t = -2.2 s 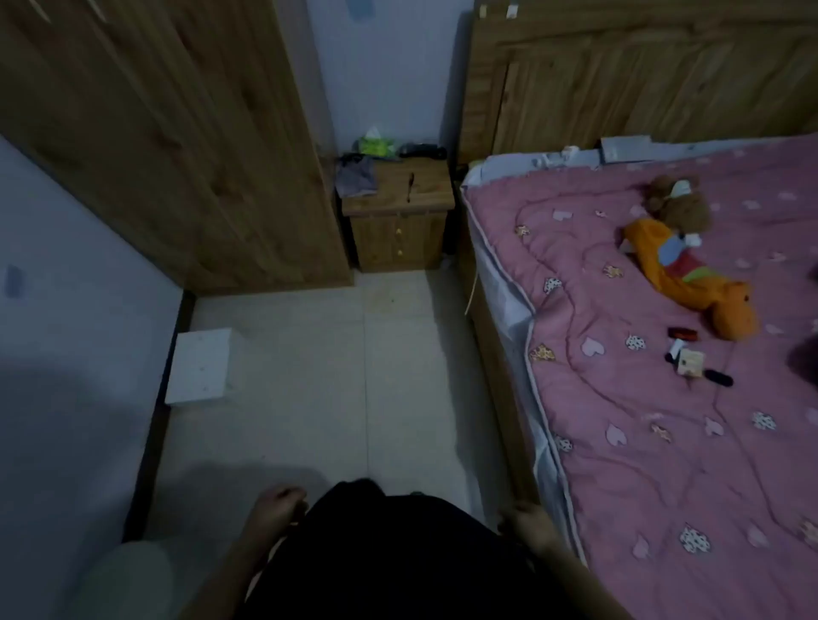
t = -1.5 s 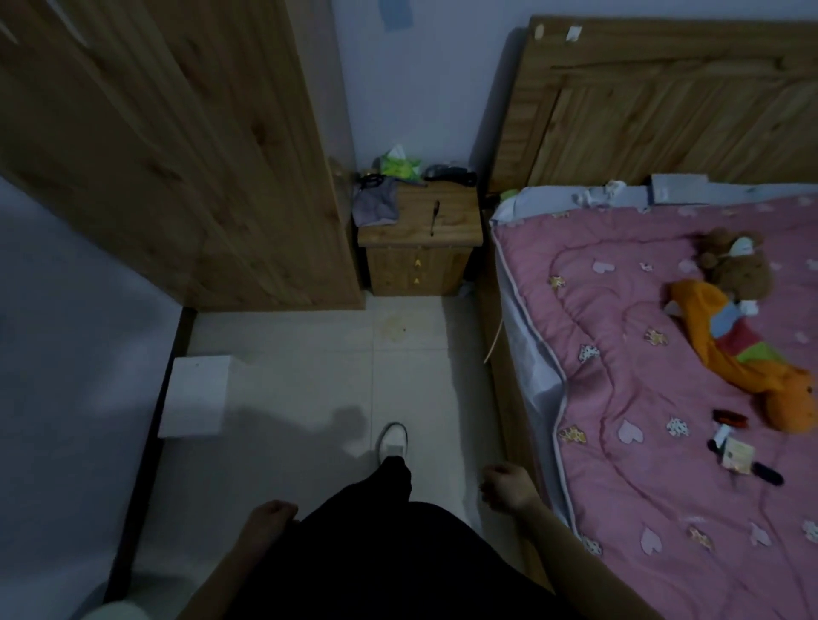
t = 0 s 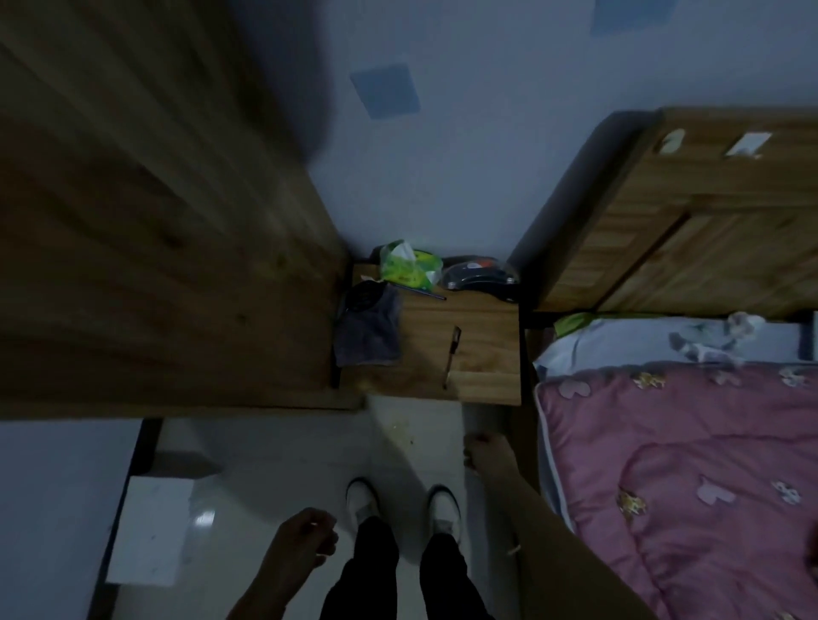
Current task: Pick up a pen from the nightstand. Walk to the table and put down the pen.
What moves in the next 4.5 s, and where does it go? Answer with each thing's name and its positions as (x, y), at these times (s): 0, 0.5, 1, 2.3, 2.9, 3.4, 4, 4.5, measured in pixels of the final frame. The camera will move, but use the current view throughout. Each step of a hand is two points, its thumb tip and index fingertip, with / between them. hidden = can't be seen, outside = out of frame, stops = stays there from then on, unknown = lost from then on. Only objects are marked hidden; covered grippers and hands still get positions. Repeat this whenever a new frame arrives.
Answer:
black pen: (451, 357) (453, 351) (453, 366) outside outside outside outside outside
left hand: (331, 525)/(335, 535) (380, 449)/(385, 456) (377, 446)/(381, 455) (319, 504)/(316, 521) (303, 591)/(290, 603) outside outside outside
right hand: (469, 447)/(469, 457) (451, 376)/(452, 374) (459, 382)/(456, 387) outside outside outside outside outside

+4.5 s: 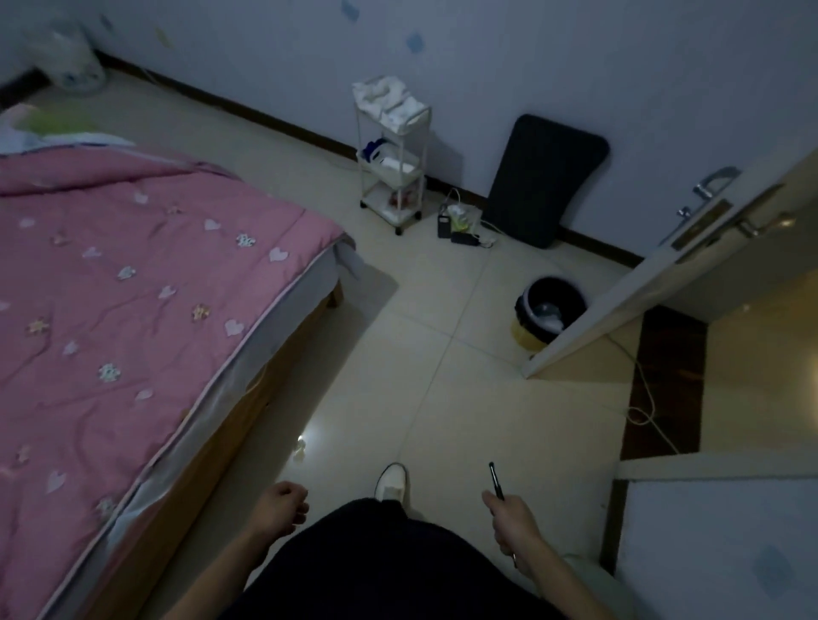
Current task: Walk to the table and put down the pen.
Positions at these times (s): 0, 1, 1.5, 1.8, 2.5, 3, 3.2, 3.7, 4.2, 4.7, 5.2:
black pen: (500, 495) (491, 218) (450, 152) (444, 122) (331, 43) (276, 31) (267, 27) (201, 10) outside outside outside
left hand: (302, 496)/(305, 504) (373, 273)/(378, 276) (339, 189)/(344, 187) (324, 138)/(329, 136) (282, 118)/(288, 116) (202, 80)/(206, 73) (176, 55)/(179, 47) (125, 46)/(127, 38) (71, 36)/(72, 25) outside outside
right hand: (487, 497)/(495, 514) (487, 228)/(494, 231) (451, 164)/(457, 161) (444, 132)/(448, 127) (333, 52)/(338, 50) (277, 38)/(281, 39) (265, 33)/(270, 40) (198, 10)/(197, 13) outside outside outside

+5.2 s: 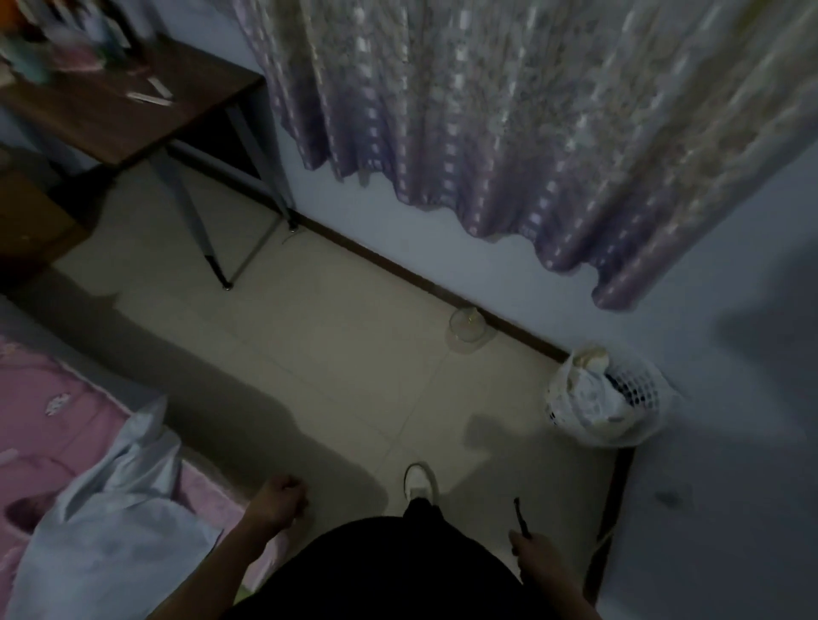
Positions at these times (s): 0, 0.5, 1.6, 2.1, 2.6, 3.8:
black pen: (523, 523) (429, 325) (336, 169) (235, 116) (198, 87) (146, 62)
left hand: (300, 494)/(305, 502) (288, 422)/(295, 425) (219, 217)/(224, 220) (175, 179)/(182, 180) (123, 130)/(130, 135) (143, 66)/(150, 71)
right hand: (513, 540)/(518, 561) (429, 339)/(433, 345) (335, 172)/(338, 180) (238, 124)/(244, 124) (197, 93)/(196, 99) (140, 56)/(145, 57)

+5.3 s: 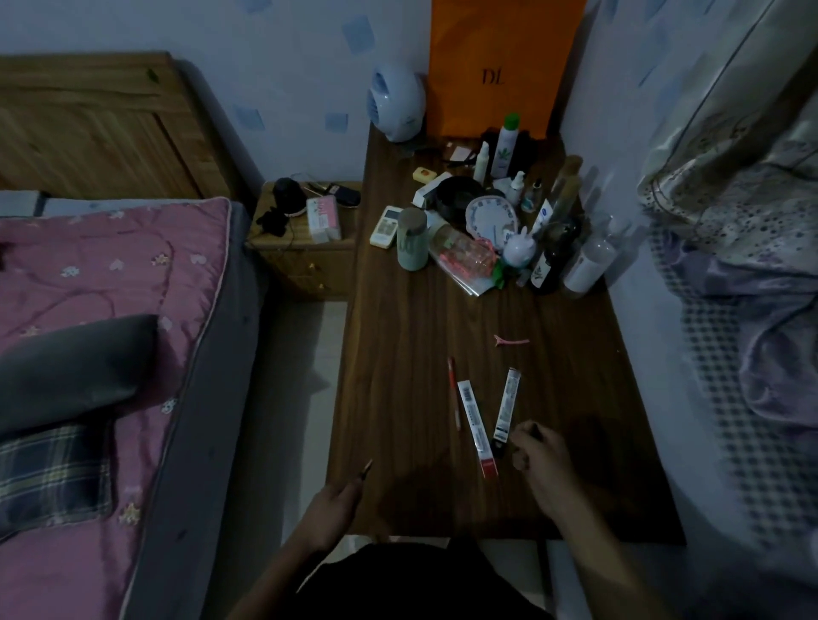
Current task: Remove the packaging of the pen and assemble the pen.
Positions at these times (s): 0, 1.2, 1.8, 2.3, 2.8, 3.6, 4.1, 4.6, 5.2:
black pen: (359, 478) (381, 473) (395, 455) (393, 447) (395, 449) (397, 452) (396, 451) (401, 461) (389, 465)
black pen cap: (534, 432) (454, 456) hidden hidden hidden hidden hidden hidden hidden
left hand: (359, 483)/(355, 514) (386, 464)/(385, 502) (398, 448)/(400, 479) (394, 438)/(392, 473) (400, 442)/(401, 473) (399, 443)/(397, 479) (400, 445)/(396, 481) (401, 456)/(390, 491) (390, 460)/(388, 500)
right hand: (508, 435)/(507, 440) (448, 457)/(458, 461) (403, 434)/(405, 440) (401, 433)/(397, 434) (396, 430)/(404, 439) (402, 438)/(403, 436) (406, 447)/(400, 439) (431, 441)/(426, 431) (452, 469)/(451, 464)

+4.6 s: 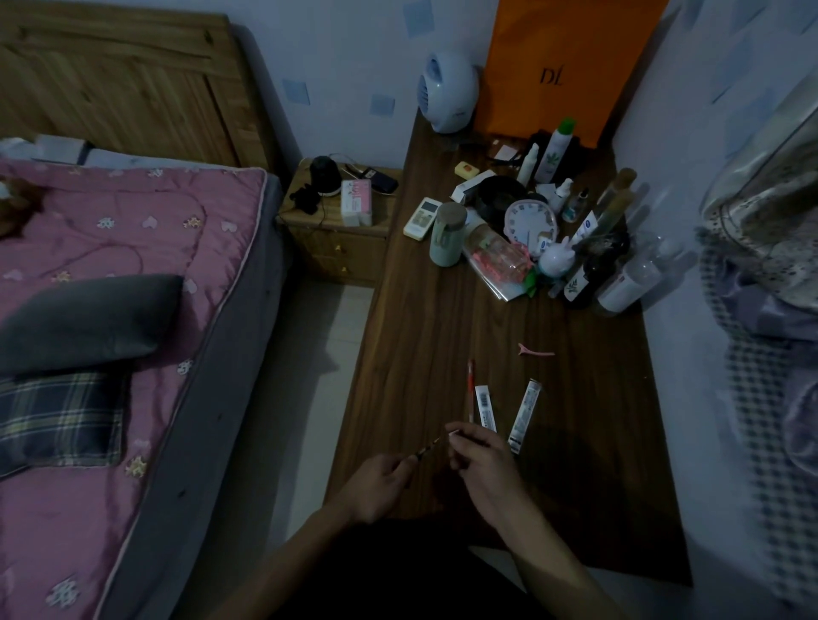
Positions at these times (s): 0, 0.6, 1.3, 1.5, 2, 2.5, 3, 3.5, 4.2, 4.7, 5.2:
black pen: (414, 458) (400, 460) (398, 458) (400, 457) (414, 444) (426, 454) (422, 465) (419, 459) (418, 473) (419, 477) (423, 479)
thin clear pen refill: hidden hidden hidden hidden hidden (447, 438) (508, 465) (543, 467) (540, 476) (541, 485) (542, 509)
left hand: (414, 453)/(400, 486) (402, 455)/(394, 494) (399, 456)/(400, 491) (401, 454)/(400, 491) (411, 442)/(412, 478) (423, 454)/(421, 486) (425, 462)/(425, 491) (426, 459)/(427, 475) (429, 461)/(420, 457) (431, 459)/(420, 445) (423, 461)/(422, 470)
right hand: (447, 442)/(443, 431) (462, 473)/(461, 468) (448, 465)/(451, 466) (446, 466)/(448, 465) (426, 431)/(420, 433) (462, 418)/(446, 432) (523, 413)/(503, 424) (537, 465)/(524, 471) (529, 476)/(535, 475) (528, 476)/(536, 473) (524, 432)/(532, 443)

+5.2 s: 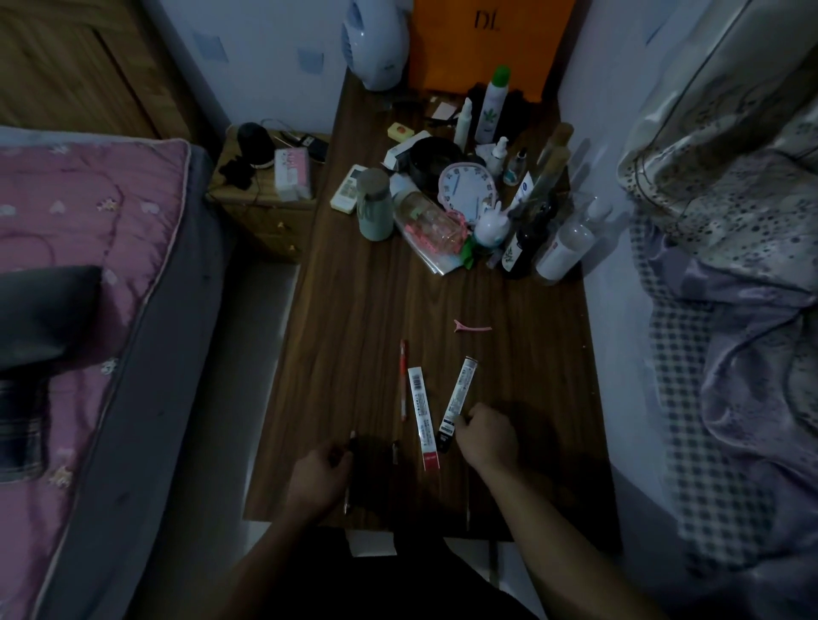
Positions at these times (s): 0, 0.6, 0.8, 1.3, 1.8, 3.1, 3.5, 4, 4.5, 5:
black and white refill packet: (456, 401) (463, 398) (465, 393) (426, 438) (390, 467) (419, 437) (367, 456) (368, 461) (381, 462) (399, 463)
left hand: (350, 453)/(348, 464) (377, 450)/(378, 452) (384, 438)/(387, 441) (417, 390)/(430, 398) (391, 376)/(414, 406) (433, 441)/(420, 429) (431, 442)/(420, 427) (430, 445)/(420, 431) (420, 452)/(408, 444) (427, 456)/(416, 451)
right hand: (458, 414)/(466, 424) (456, 399)/(459, 403) (455, 388)/(455, 386) (414, 450)/(412, 434) (423, 449)/(421, 441) (447, 419)/(445, 419) (441, 429)/(432, 428) (438, 436)/(432, 441) (473, 417)/(468, 418) (470, 428)/(461, 417)

